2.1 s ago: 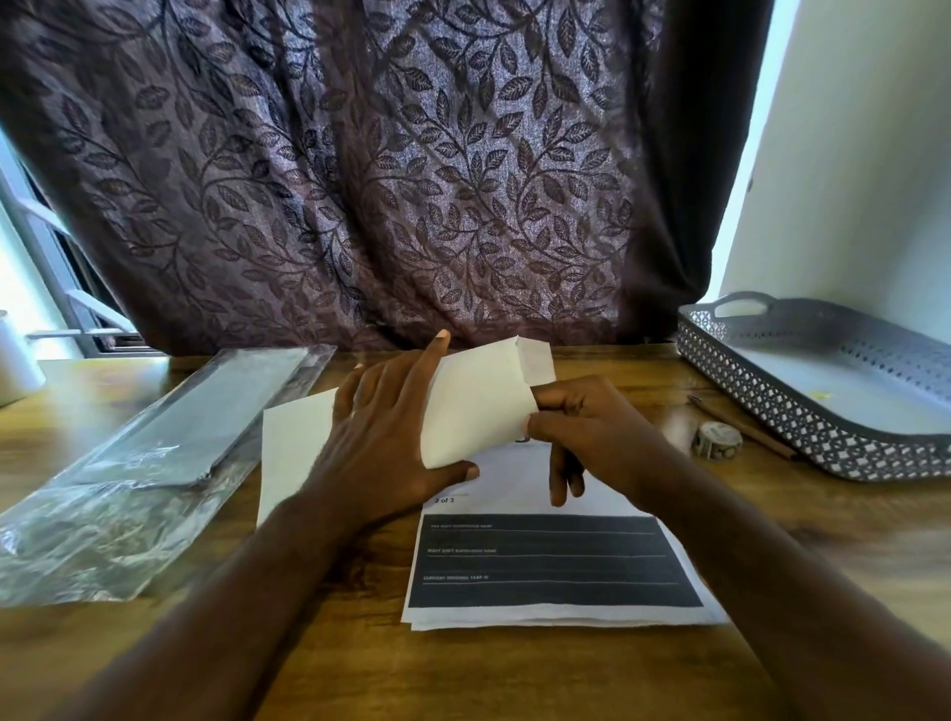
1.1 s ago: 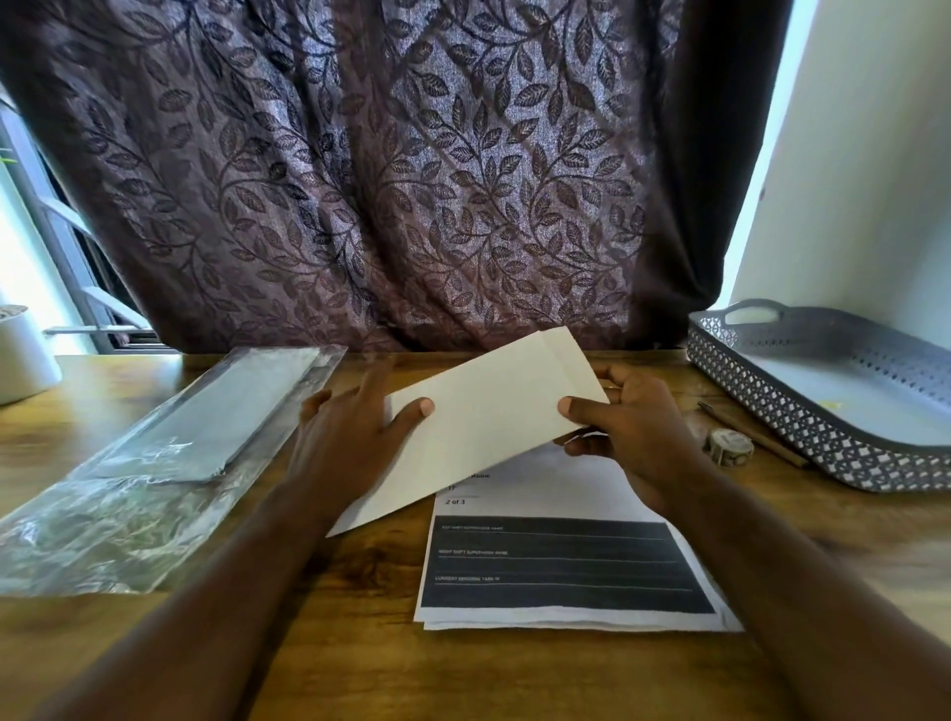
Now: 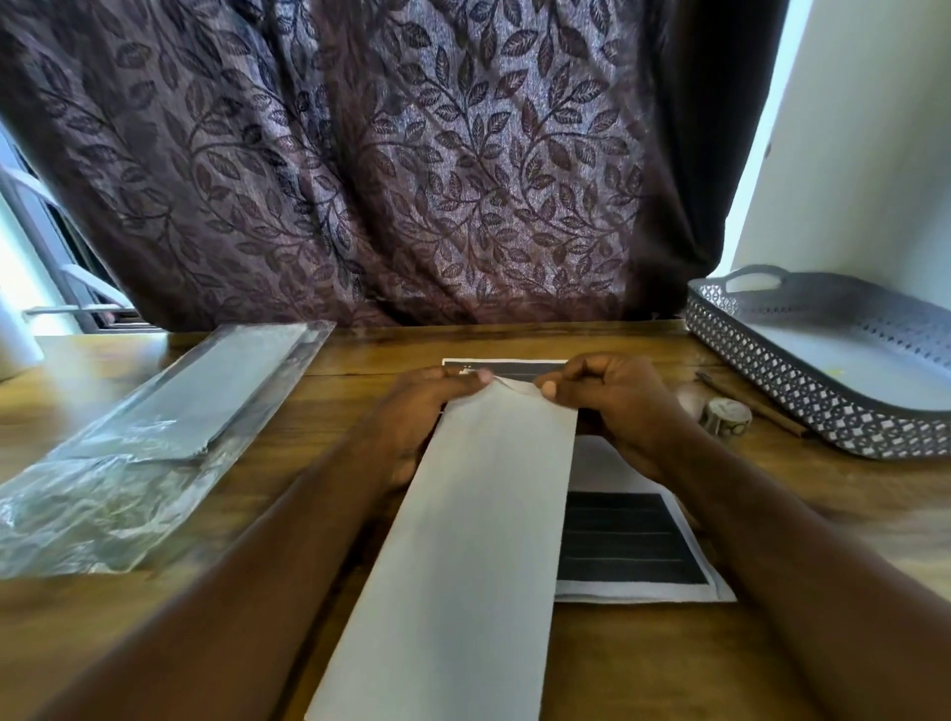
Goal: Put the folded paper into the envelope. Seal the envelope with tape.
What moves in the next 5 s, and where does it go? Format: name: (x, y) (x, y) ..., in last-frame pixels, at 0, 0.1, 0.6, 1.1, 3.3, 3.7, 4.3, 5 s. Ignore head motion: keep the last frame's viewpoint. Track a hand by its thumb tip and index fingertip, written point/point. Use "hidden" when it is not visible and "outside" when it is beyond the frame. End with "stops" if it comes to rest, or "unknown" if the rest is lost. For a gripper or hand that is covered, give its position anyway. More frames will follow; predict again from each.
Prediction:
white envelope: (468, 543) (469, 546) (495, 551) (513, 536) (517, 371) (565, 500) (570, 516) (570, 516)
small patterned tape roll: (725, 418) (725, 418) (725, 418) (725, 418) hidden hidden (728, 414) (640, 404)
left hand: (492, 379)/(498, 388) (497, 365)/(496, 392) (514, 393)/(511, 390) (496, 385)/(479, 394) unknown
right hand: (548, 385)/(545, 389) (540, 396)/(536, 390) (520, 404)/(520, 406) (545, 395)/(539, 402) (606, 310)/(585, 307) (571, 414)/(581, 413) (734, 371)/(737, 378) (635, 409)/(650, 408)

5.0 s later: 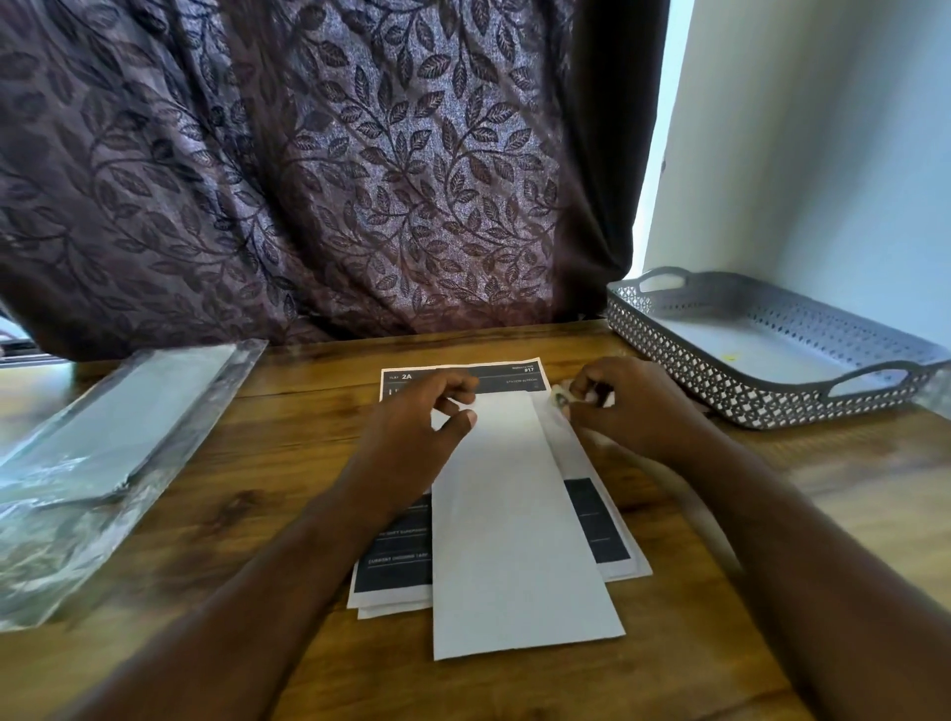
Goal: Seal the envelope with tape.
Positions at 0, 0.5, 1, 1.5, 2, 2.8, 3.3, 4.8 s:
small patterned tape roll: (565, 398) (510, 410) (510, 420) (516, 415) (636, 387) stops
small piece of patterned tape: hidden hidden hidden (494, 416) (485, 402) (487, 407) (566, 369) (517, 410)
left hand: (472, 406)/(474, 378) (485, 413)/(487, 408) (482, 411)/(486, 409) (483, 412)/(487, 411) (473, 400)/(472, 410) (469, 406)/(468, 414) (511, 424)/(483, 373) (525, 447)/(513, 401)
right hand: (562, 404)/(576, 402) (508, 430)/(514, 424) (515, 446)/(512, 428) (519, 438)/(526, 425) (615, 392)/(637, 371) (492, 411)/(505, 418) (571, 368)/(565, 383) (524, 412)/(540, 408)

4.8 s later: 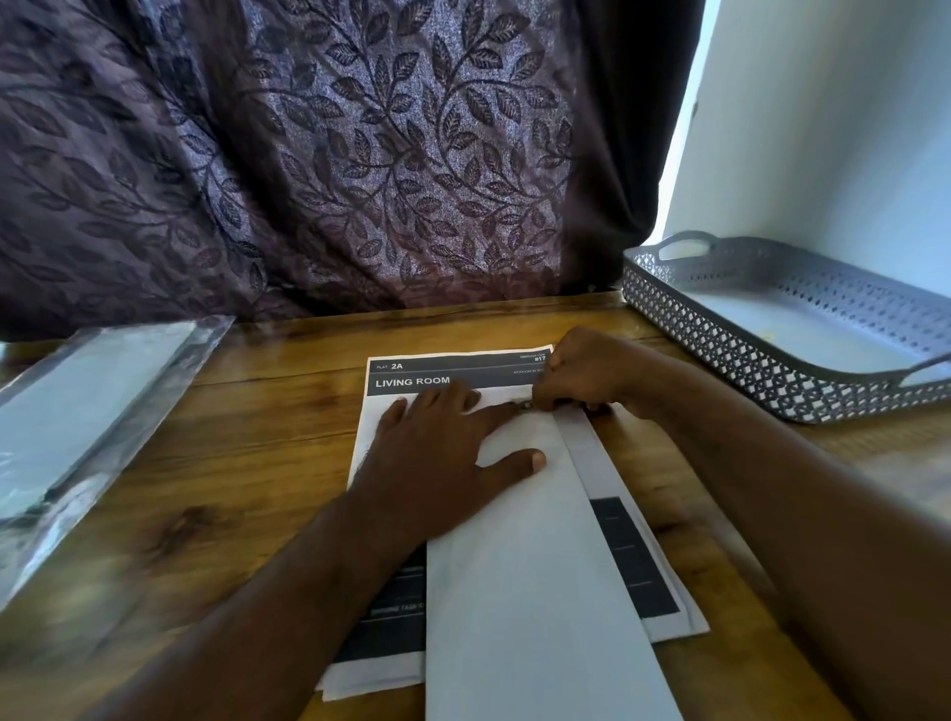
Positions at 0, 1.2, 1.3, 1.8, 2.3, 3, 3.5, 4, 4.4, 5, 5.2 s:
white envelope: (523, 547) (523, 547) (523, 547) (523, 547) (523, 547) (523, 547) (523, 547) (537, 529) (528, 504) (531, 398) (433, 349)
small piece of patterned tape: (526, 404) (529, 404) (529, 404) (530, 405) (531, 406) (530, 404) (530, 404) (516, 383) (522, 355) (540, 272) (407, 244)
left hand: (536, 450)/(520, 392) (539, 453)/(510, 404) (538, 454)/(510, 395) (538, 455)/(505, 400) (539, 455)/(512, 407) (540, 454)/(502, 414) (539, 454)/(497, 387) (535, 449)/(476, 328) (472, 373)/(418, 289) (472, 383)/(480, 368) (391, 336)/(390, 314)
right hand: (532, 403)/(551, 398) (521, 392)/(551, 390) (529, 393)/(549, 390) (548, 413)/(549, 400) (515, 390)/(550, 381) (551, 396)/(552, 392) (542, 382)/(556, 386) (530, 382)/(531, 386) (530, 355)/(541, 363) (578, 293)/(570, 317) (499, 364)/(487, 378)

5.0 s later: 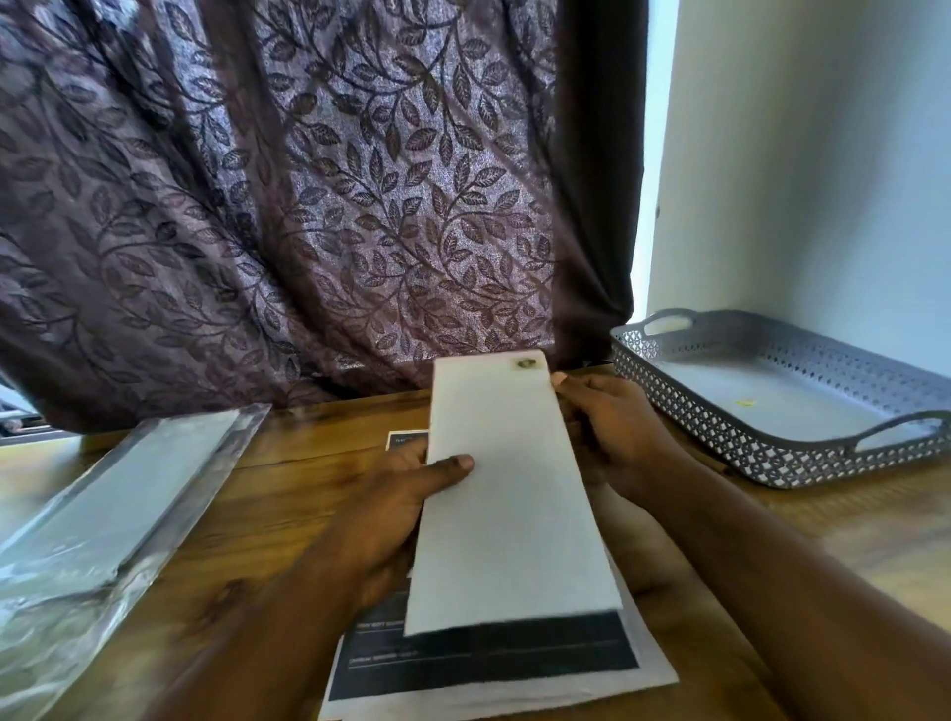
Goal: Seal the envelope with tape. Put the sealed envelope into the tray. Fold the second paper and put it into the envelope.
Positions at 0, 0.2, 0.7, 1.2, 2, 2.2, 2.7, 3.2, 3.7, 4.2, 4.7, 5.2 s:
white envelope: (502, 479) (431, 441) (484, 419) (819, 327) (707, 405) stops
small piece of patterned tape: (525, 363) (414, 346) (428, 358) (739, 259) (680, 361) stops
printed WS 17 paper sheet: (490, 648) (490, 648) (490, 648) (490, 648) (490, 648) (490, 648) (490, 648) (483, 546) (470, 543) (456, 536) (449, 551) (476, 568)
left hand: (466, 462)/(475, 448) (400, 424)/(399, 406) (433, 434)/(454, 435) (632, 492)/(642, 481) (718, 579)/(707, 533) (727, 590)/(716, 542) (708, 551)/(716, 510) (407, 496)/(404, 460) (388, 471)/(370, 439) (362, 457)/(369, 451) (332, 454)/(356, 453) (391, 471)/(397, 463)
right hand: (555, 380)/(548, 402) (488, 446)/(481, 457) (565, 414)/(562, 414) (896, 371)/(878, 359) (788, 383)/(791, 383) (699, 401)/(699, 380) (678, 395)/(677, 374) (552, 432)/(565, 432) (529, 411)/(533, 411) (526, 408)/(525, 391) (525, 429)/(509, 433) (510, 440)/(502, 430)

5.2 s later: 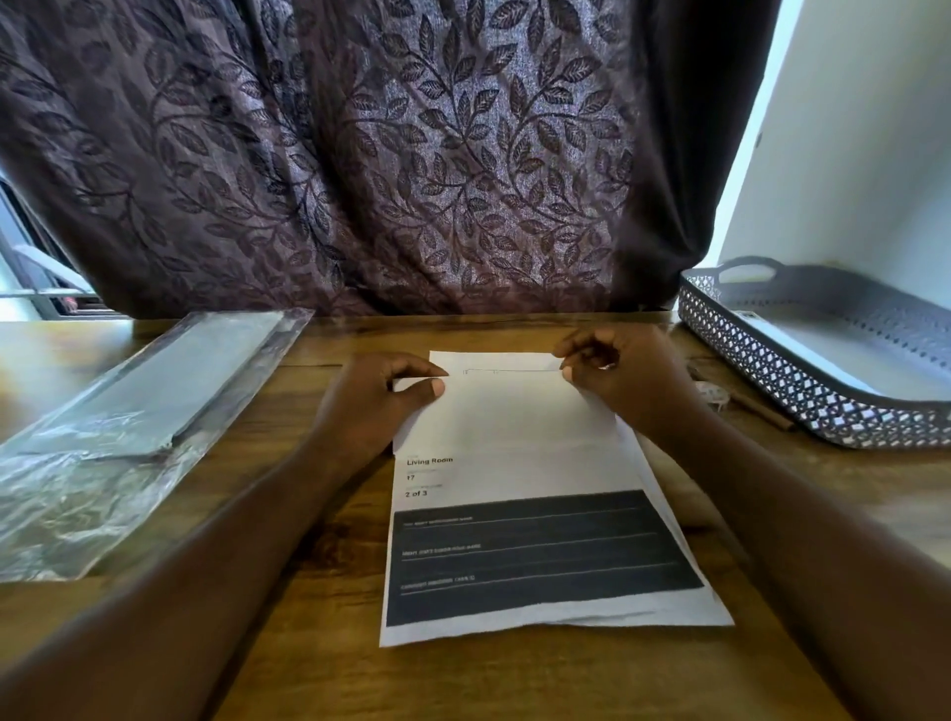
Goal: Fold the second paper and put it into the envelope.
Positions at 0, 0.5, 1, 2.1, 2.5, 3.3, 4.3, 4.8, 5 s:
printed WS 17 paper sheet: (520, 483) (537, 498) (498, 473) (485, 437) (497, 436) (503, 425) (505, 456) (483, 436) (478, 434)
left hand: (440, 381)/(446, 374) (461, 382)/(472, 377) (419, 354)/(428, 351) (398, 329)/(399, 337) (380, 327)/(383, 318) (383, 329)/(416, 351) (446, 370)/(457, 367) (414, 363)/(424, 358) (420, 356)/(416, 354)
right hand: (565, 366)/(558, 355) (510, 378)/(511, 391) (581, 357)/(574, 373) (577, 332)/(583, 335) (565, 369)/(556, 345) (585, 360)/(565, 364) (528, 376)/(525, 392) (567, 367)/(578, 379) (558, 354)/(559, 361)

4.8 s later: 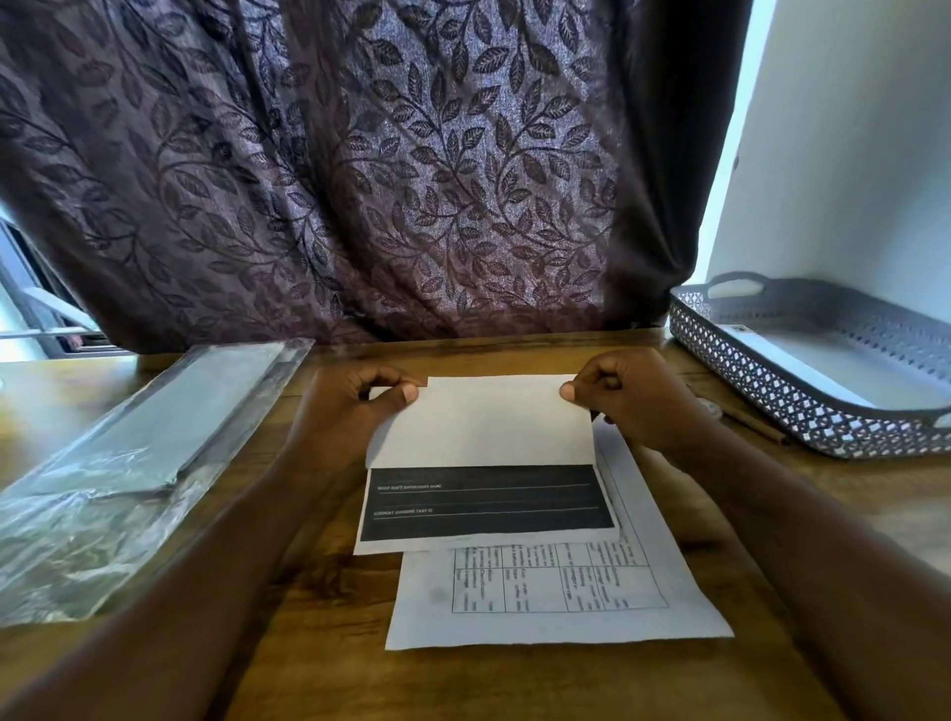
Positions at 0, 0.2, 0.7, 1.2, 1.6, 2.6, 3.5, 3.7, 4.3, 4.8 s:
printed WS 17 paper sheet: (483, 461) (478, 459) (461, 465) (501, 432) (493, 433) (464, 352) (521, 324) (568, 338) (499, 355) (421, 358)
left hand: (413, 390)/(422, 386) (418, 384)/(414, 382) (456, 386)/(462, 384) (401, 366)/(405, 371) (380, 359)/(393, 361) (387, 379)/(403, 363) (448, 383)/(452, 361) (475, 391)/(477, 362) (427, 383)/(432, 365) (473, 392)/(478, 369)
right hand: (562, 388)/(574, 400) (553, 377)/(554, 384) (524, 379)/(519, 377) (583, 350)/(584, 353) (580, 349)/(580, 356) (565, 373)/(560, 348) (519, 375)/(501, 365) (500, 377)/(480, 363) (593, 343)/(572, 342) (515, 376)/(506, 362)

